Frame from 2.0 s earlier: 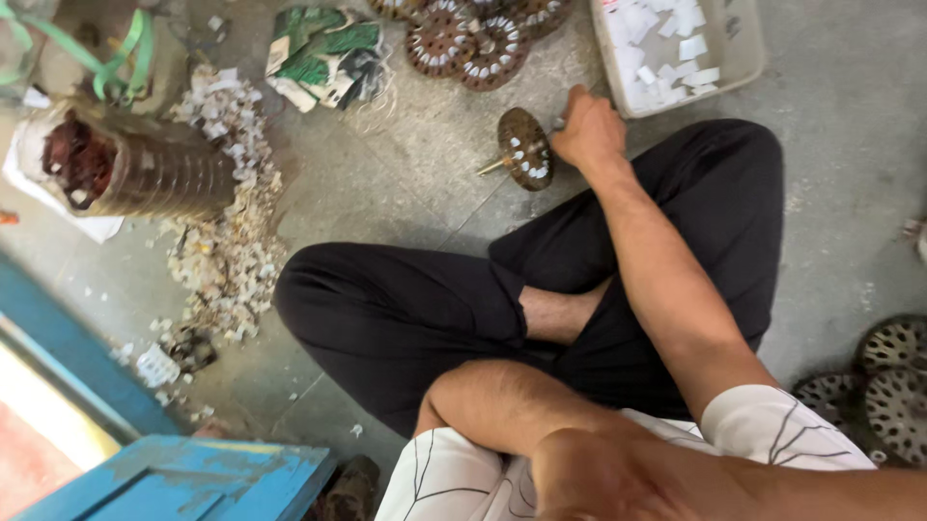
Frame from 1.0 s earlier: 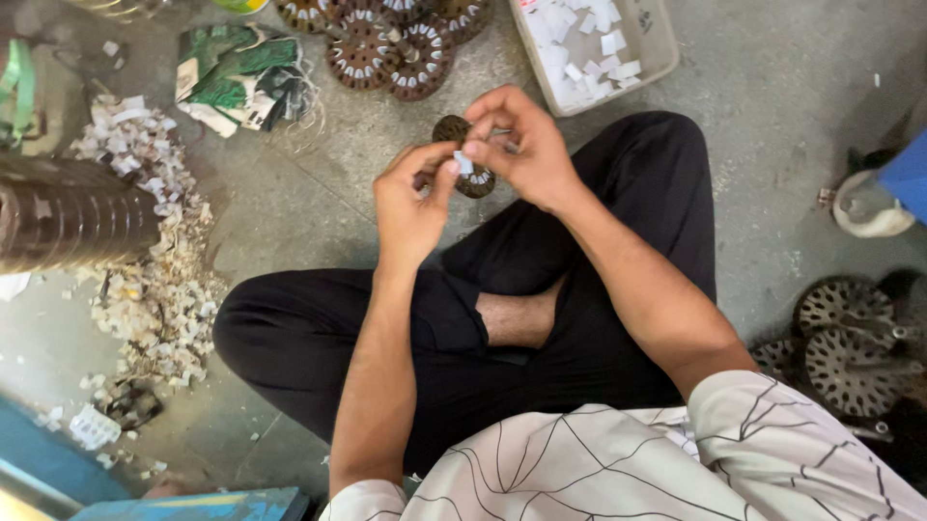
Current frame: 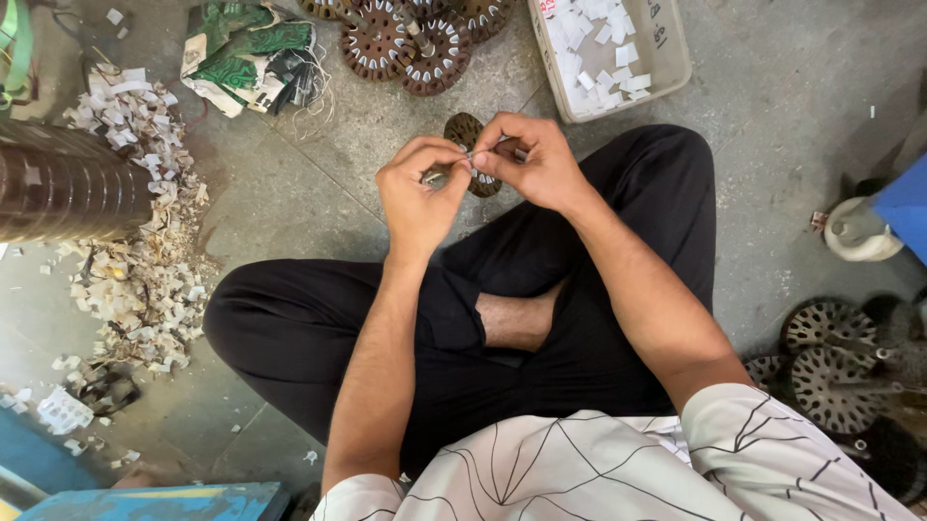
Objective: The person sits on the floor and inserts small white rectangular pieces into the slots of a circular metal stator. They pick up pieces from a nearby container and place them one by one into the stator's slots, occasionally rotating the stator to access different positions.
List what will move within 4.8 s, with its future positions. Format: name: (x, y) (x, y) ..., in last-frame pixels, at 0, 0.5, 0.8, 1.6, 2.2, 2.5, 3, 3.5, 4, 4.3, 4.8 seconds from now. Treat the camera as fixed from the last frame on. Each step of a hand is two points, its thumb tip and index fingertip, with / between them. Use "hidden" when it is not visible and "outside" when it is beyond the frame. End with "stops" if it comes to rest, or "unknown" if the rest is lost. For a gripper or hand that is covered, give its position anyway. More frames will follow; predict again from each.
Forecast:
small white rectangular piece: (471, 159) (477, 128) (464, 140) (470, 147) (469, 153) hidden hidden hidden hidden hidden hidden
small white rectangular piece: hidden hidden hidden hidden hidden hidden (523, 162) (478, 136) (466, 139) (474, 130) (478, 132)
left hand: (463, 161)/(462, 155) (455, 133)/(438, 123) (454, 136)/(451, 143) (450, 147)/(450, 138) (454, 166)/(449, 140) (445, 160)/(437, 130) (506, 164)/(502, 154) (479, 146)/(471, 136) (465, 138)/(467, 112) (468, 135)/(469, 122) (474, 136)/(471, 128)
right hand: (477, 158)/(479, 151) (485, 135)/(485, 118) (476, 143)/(472, 130) (481, 150)/(481, 133) (483, 156)/(473, 146) (493, 116)/(475, 135) (524, 83)/(478, 113) (486, 130)/(488, 130) (473, 156)/(478, 140) (481, 134)/(481, 128) (484, 131)/(490, 128)

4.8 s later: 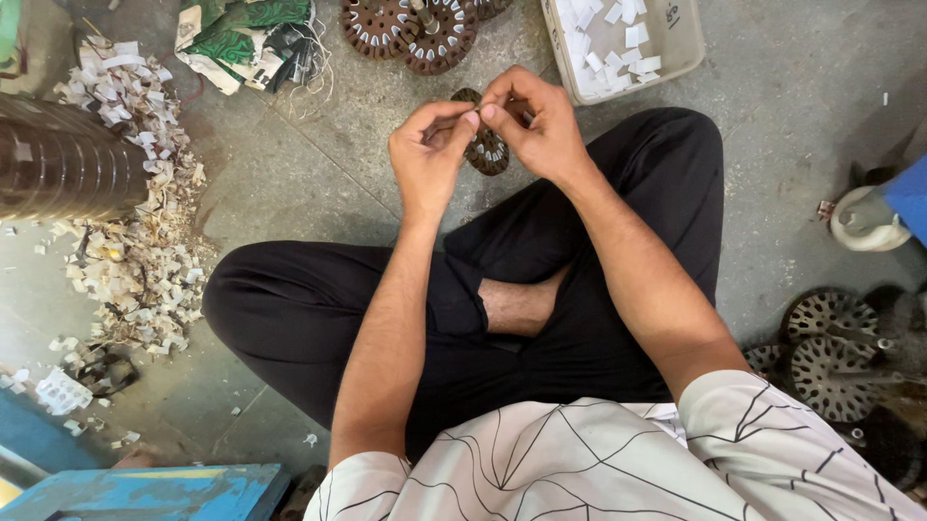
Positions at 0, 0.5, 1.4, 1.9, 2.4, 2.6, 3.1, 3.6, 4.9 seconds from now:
small white rectangular piece: (478, 110) (473, 129) (472, 133) (478, 131) (475, 131) hidden hidden hidden hidden
small white rectangular piece: hidden hidden hidden hidden hidden hidden (501, 132) (479, 125) (479, 107)
left hand: (474, 114)/(471, 105) (471, 130)/(466, 127) (460, 130)/(455, 118) (453, 134)/(455, 117) (459, 140)/(455, 119) (466, 129)/(467, 110) (492, 129)/(490, 120) (471, 114)/(462, 97) (471, 113)/(470, 107)
right hand: (485, 109)/(490, 106) (480, 127)/(480, 119) (479, 130)/(479, 119) (484, 130)/(487, 124) (481, 130)/(482, 124) (494, 90)/(474, 100) (506, 78)/(469, 108) (483, 104)/(486, 113) (487, 108)/(489, 102)

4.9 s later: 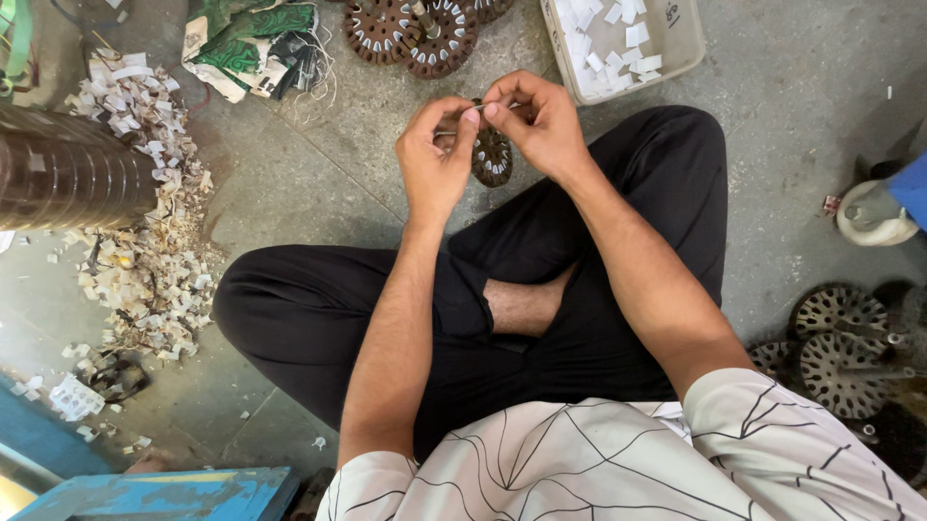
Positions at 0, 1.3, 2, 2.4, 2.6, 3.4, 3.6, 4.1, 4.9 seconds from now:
small white rectangular piece: (479, 107) (482, 120) (479, 124) (477, 128) hidden hidden hidden hidden hidden
small white rectangular piece: hidden hidden hidden hidden hidden (471, 122) (479, 105) (483, 110) (488, 106)
left hand: (471, 113)/(470, 108) (468, 122)/(462, 117) (457, 126)/(457, 117) (462, 140)/(457, 118) (467, 129)/(466, 109) (466, 116)/(464, 96) (470, 112)/(470, 100) (477, 115)/(475, 112) (469, 125)/(454, 100)
right hand: (487, 109)/(489, 102) (493, 122)/(488, 108) (487, 128)/(487, 111) (488, 128)/(485, 121) (493, 88)/(480, 94) (485, 128)/(482, 114) (486, 110)/(489, 99) (490, 112)/(493, 108) (497, 112)/(493, 96)

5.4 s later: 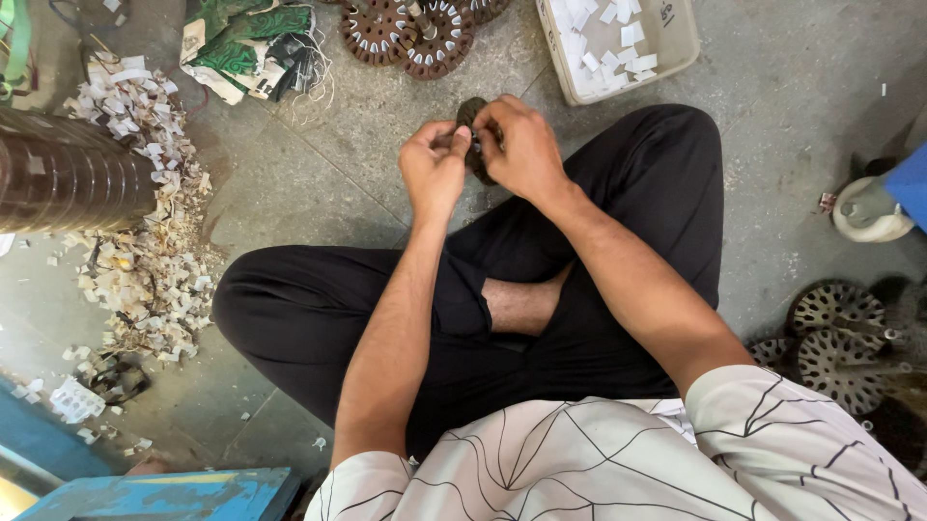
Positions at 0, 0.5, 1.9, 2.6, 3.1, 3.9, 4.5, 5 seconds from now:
small white rectangular piece: hidden hidden hidden (521, 152) (491, 124) (469, 113) (479, 114) (481, 123)
left hand: (465, 128)/(462, 128) (449, 138)/(455, 127) (454, 140)/(453, 117) (506, 148)/(503, 127) (486, 126)/(484, 120) (467, 119)/(463, 104) (475, 122)/(473, 115) (478, 129)/(475, 122)
right hand: (487, 135)/(481, 125) (483, 141)/(486, 122) (479, 123)/(484, 126) (508, 79)/(476, 112) (508, 80)/(481, 112) (480, 127)/(483, 116) (485, 111)/(486, 109) (487, 120)/(492, 119)

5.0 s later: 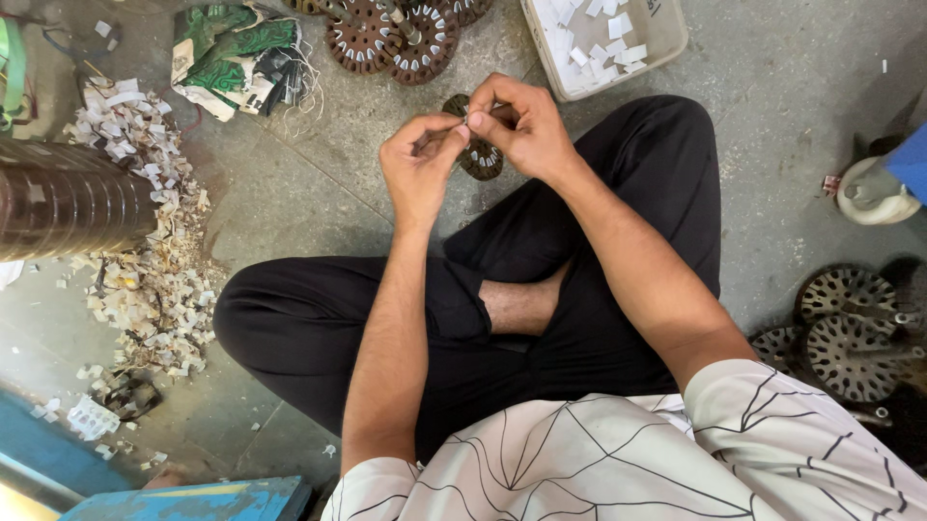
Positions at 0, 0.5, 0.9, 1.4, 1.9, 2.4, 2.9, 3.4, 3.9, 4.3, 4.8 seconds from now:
left hand: (462, 129)/(459, 122) (454, 135)/(451, 129) (447, 124)/(447, 120) (445, 128)/(446, 120) (444, 133)/(443, 120) (450, 144)/(443, 125) (497, 151)/(492, 134) (491, 145)/(480, 140) (462, 118)/(456, 116) (455, 114)/(453, 110) (453, 127)/(450, 131)
right hand: (470, 120)/(475, 118) (467, 126)/(462, 114) (473, 123)/(469, 108) (469, 127)/(465, 117) (474, 129)/(474, 116) (469, 135)/(466, 123) (494, 69)/(461, 106) (484, 75)/(455, 109) (468, 109)/(472, 105) (467, 110)/(468, 106) (465, 126)/(470, 123)

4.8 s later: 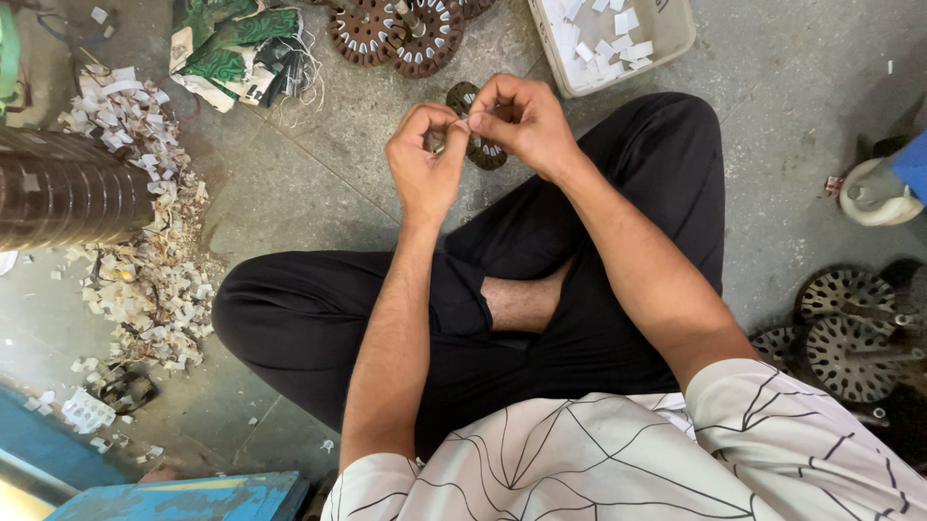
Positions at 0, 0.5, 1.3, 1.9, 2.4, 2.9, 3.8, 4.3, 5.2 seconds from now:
round slotted metal stator with shaft: (478, 127) (476, 129) (478, 137) (482, 138) (481, 140) (470, 134) (245, 129) hidden hidden
small white rectangular piece: (465, 122) (477, 106) (469, 124) (476, 126) (477, 127) hidden hidden hidden hidden
left hand: (459, 121)/(456, 125) (462, 122)/(446, 101) (458, 129)/(454, 113) (456, 131)/(456, 115) (450, 145)/(453, 115) (456, 143)/(449, 148) (280, 149)/(221, 129) (81, 264)/(77, 267) (130, 232)/(104, 234)
right hand: (471, 120)/(476, 117) (486, 113)/(483, 96) (474, 124)/(476, 113) (480, 124)/(482, 117) (484, 131)/(487, 122) (505, 103)/(507, 112) (428, 127)/(432, 126) outside outside

